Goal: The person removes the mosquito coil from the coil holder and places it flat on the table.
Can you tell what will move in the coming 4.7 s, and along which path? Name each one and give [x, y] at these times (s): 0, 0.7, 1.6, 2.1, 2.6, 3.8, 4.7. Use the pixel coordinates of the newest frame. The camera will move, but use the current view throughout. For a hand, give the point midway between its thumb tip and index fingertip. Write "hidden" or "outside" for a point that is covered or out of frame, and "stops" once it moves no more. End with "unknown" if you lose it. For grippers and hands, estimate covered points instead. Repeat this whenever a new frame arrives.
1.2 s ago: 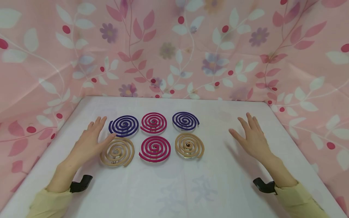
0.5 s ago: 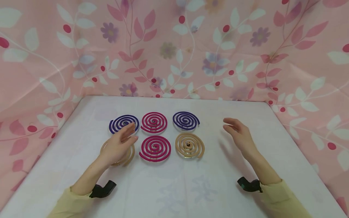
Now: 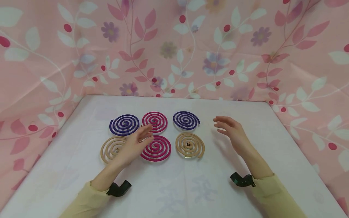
beige mosquito coil: [190, 145] [190, 145] [190, 145] [190, 145] [190, 145] [191, 143] [192, 137]
left hand: [151, 132] [172, 134] [176, 140] [177, 141] [178, 142] [178, 140] [178, 137]
right hand: [216, 119] [211, 122] [203, 134] [201, 138] [200, 140] [201, 139] [204, 135]

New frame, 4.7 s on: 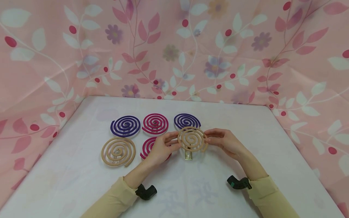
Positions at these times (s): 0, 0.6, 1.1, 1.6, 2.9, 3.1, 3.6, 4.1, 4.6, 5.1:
beige mosquito coil: [193, 139] [195, 134] [203, 124] [207, 115] [213, 109] [213, 110] [213, 111] [213, 113] [215, 116] [214, 118]
left hand: [179, 139] [183, 134] [191, 122] [196, 114] [201, 109] [202, 110] [201, 112] [203, 115] [206, 117] [207, 118]
right hand: [205, 138] [208, 133] [215, 122] [220, 114] [225, 109] [226, 110] [224, 112] [226, 115] stops

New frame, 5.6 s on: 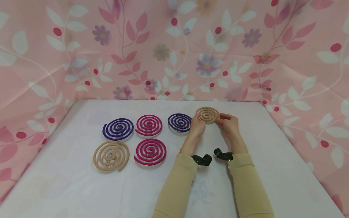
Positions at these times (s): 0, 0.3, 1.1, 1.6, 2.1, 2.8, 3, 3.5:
left hand: [201, 118] [201, 118] [202, 118] [200, 115] [184, 109] [167, 113] [168, 114] [169, 115]
right hand: [217, 117] [216, 117] [215, 117] [215, 112] [207, 108] [196, 112] [195, 113] [191, 118]

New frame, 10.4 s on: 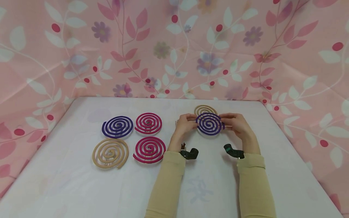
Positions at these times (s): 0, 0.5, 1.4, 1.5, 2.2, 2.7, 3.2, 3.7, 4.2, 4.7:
purple mosquito coil: [209, 124] [210, 129] stops
left hand: [197, 121] [197, 125] [198, 126] [198, 126] [198, 125] [195, 113] [169, 118] [135, 140] [136, 145] [135, 145]
right hand: [220, 118] [220, 124] [221, 126] [221, 126] [221, 123] [221, 105] [196, 105] [174, 129] [170, 134] [167, 139]

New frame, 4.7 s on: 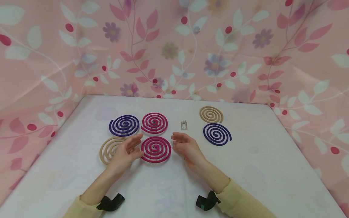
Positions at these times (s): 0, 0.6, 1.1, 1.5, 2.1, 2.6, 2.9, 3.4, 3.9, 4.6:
magenta mosquito coil: [156, 149] [156, 149] [156, 149] [156, 148] [156, 147] [156, 147] [159, 143] [183, 141] [206, 132] [215, 139]
right hand: [173, 140] [169, 145] [169, 145] [169, 144] [169, 143] [170, 143] [172, 138] [195, 134] [217, 126] [226, 132]

